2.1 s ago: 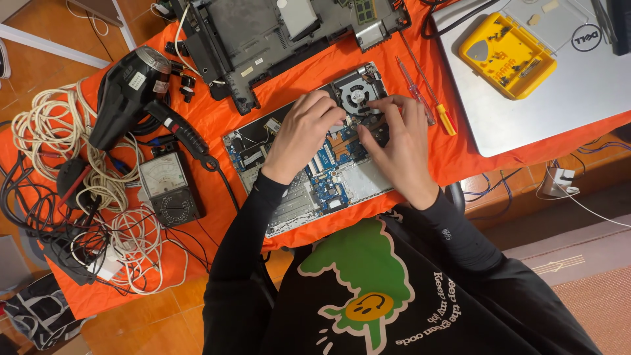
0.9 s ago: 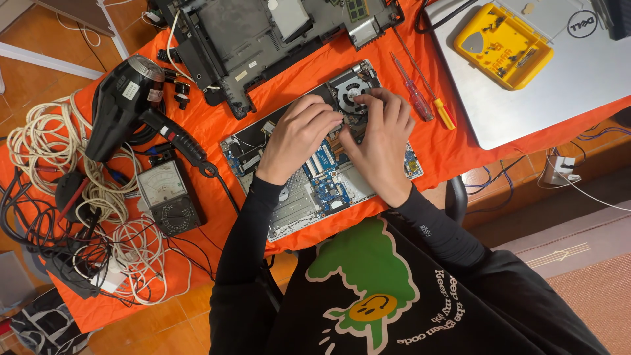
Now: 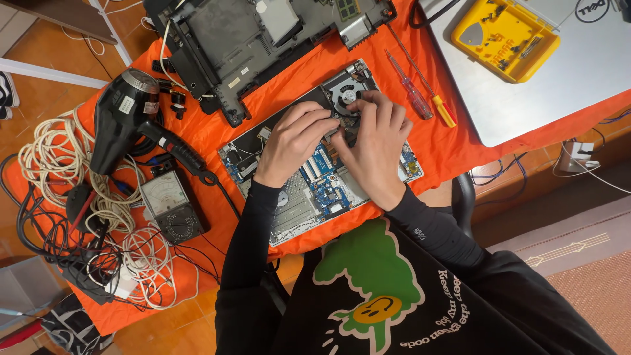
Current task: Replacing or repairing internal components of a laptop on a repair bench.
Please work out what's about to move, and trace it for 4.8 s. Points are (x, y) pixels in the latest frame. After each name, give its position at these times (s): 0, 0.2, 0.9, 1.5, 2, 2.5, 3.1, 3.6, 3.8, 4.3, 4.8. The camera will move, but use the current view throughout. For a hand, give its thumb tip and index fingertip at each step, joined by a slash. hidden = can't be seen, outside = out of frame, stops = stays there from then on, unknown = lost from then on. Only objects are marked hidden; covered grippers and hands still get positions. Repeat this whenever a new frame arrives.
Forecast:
left hand: (322, 132)/(333, 119) (319, 129)/(333, 117) (324, 112)/(320, 116) (329, 118)/(334, 110) (324, 115)/(333, 106) (324, 118)/(335, 107) (323, 119)/(336, 107) (322, 120)/(334, 106) (323, 118)/(334, 104) (320, 126)/(331, 114) (324, 127)/(331, 118)
right hand: (337, 132)/(354, 107) (338, 132)/(353, 110) (338, 131)/(354, 109) (340, 132)/(356, 109) (342, 131)/(357, 109) (343, 133)/(357, 109) (339, 133)/(357, 112) (342, 133)/(356, 110) (342, 131)/(357, 109) (352, 137)/(365, 106) (354, 137)/(367, 107)

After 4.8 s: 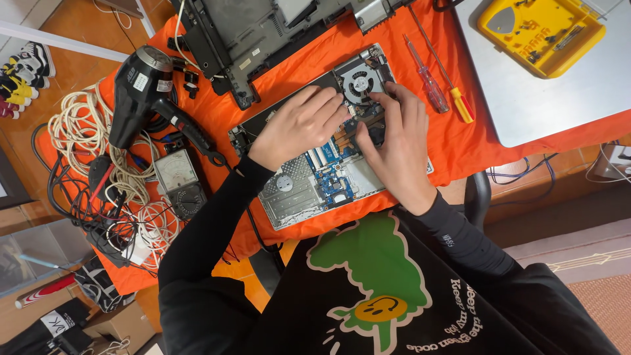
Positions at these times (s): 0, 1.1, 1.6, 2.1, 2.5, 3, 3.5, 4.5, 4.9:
thin fan cable with white connector: (353, 109) (351, 112) (336, 97) (341, 89) (345, 104) (351, 109) (346, 113) stops
left hand: (331, 115)/(339, 106) (339, 122)/(339, 111) (327, 94)/(325, 91) (329, 95)/(331, 79) (328, 117)/(339, 99) (326, 122)/(346, 98) (332, 120)/(337, 102) (340, 124)/(337, 113) (339, 125)/(336, 113)
right hand: (361, 127)/(376, 95) (356, 127)/(375, 93) (355, 128)/(370, 97) (355, 128)/(368, 100) (355, 127)/(363, 103) (351, 119)/(354, 102) (350, 123)/(360, 117) (349, 125)/(355, 114) (347, 127)/(353, 115)

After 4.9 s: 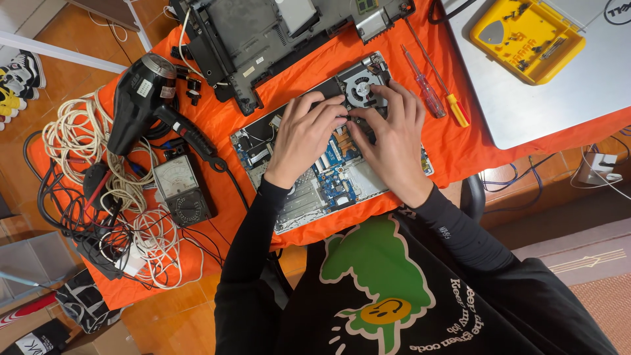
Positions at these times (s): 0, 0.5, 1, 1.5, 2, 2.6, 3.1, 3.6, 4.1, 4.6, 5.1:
right hand: (350, 125)/(355, 113) (357, 130)/(368, 118) (357, 130)/(368, 124) (357, 131)/(367, 125) (357, 130)/(369, 122) (357, 128)/(370, 114) (357, 125)/(371, 112) stops

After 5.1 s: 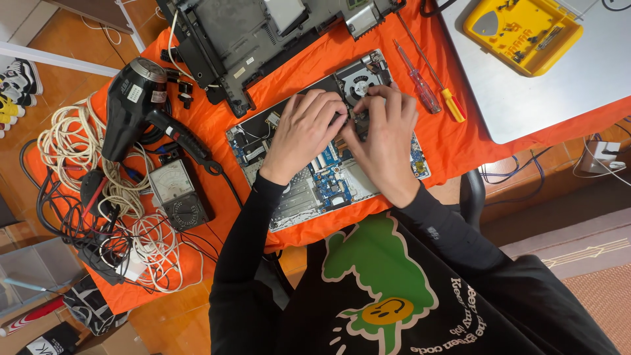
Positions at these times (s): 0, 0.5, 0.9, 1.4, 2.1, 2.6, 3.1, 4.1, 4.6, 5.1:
left hand: (343, 119)/(338, 111) (343, 120)/(336, 113) (343, 121)/(337, 114) (344, 119)/(338, 112) (344, 120)/(340, 112) (332, 100)/(325, 103) (335, 101)/(331, 95) (331, 103)/(327, 104) (344, 124)/(337, 117) (329, 123)/(338, 118)
right hand: (347, 124)/(360, 108) (352, 127)/(365, 113) (352, 128)/(365, 113) (351, 127)/(363, 112) (350, 127)/(363, 113) (349, 129)/(362, 114) (350, 128)/(364, 114) (352, 128)/(364, 111) (385, 127)/(396, 107) (389, 129)/(399, 109)

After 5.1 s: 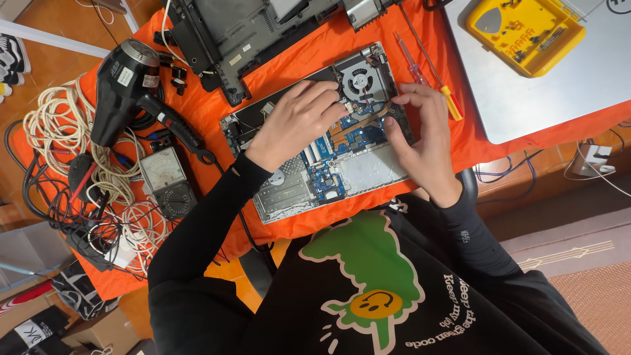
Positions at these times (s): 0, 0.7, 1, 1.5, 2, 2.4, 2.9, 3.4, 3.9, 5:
left hand: (328, 113)/(337, 108) (346, 116)/(340, 107) (344, 115)/(341, 107) (350, 110)/(345, 103) (335, 106)/(339, 101) (332, 106)/(329, 108) (337, 107)/(340, 102) (334, 105)/(343, 102) (333, 106)/(342, 101) (339, 103)/(334, 99)
right hand: (388, 122)/(400, 102) (386, 122)/(398, 101) (387, 122)/(397, 102) (394, 121)/(400, 96) (394, 121)/(398, 96) (393, 122)/(397, 97) (389, 122)/(395, 95) (392, 125)/(397, 96) (392, 125)/(395, 97) (352, 109)/(350, 94)

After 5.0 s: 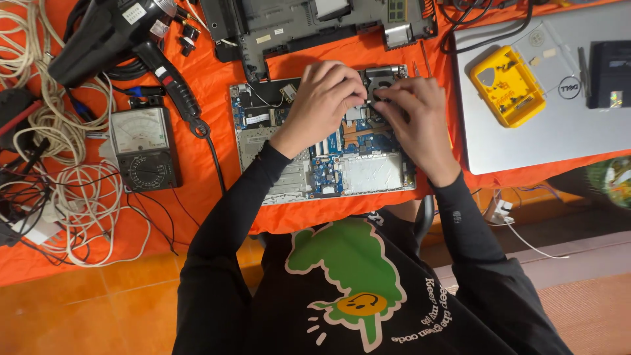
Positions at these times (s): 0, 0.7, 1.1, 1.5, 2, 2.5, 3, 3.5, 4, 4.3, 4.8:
thin fan cable with white connector: (370, 101) (371, 98) (370, 101) (372, 108) (377, 109) (381, 111) (379, 106) (378, 100) (376, 105) (374, 108) (363, 104)
left hand: (362, 101)/(357, 96) (367, 105)/(363, 91) (366, 108)/(364, 100) (368, 116)/(366, 103) (357, 113)/(366, 109) (360, 112)/(367, 107) (361, 108)/(368, 102) (363, 107)/(372, 104) (370, 114)/(366, 107) (372, 114)/(365, 110) (361, 109)/(353, 96)
right hand: (377, 108)/(379, 94) (372, 107)/(377, 103) (371, 109)/(377, 104) (375, 115)/(382, 112) (389, 102)/(397, 105) (398, 104)/(399, 108) (398, 117)/(401, 109) (381, 112)/(387, 102) (381, 117)/(385, 98) (389, 101)/(397, 67) (384, 88)/(381, 62)

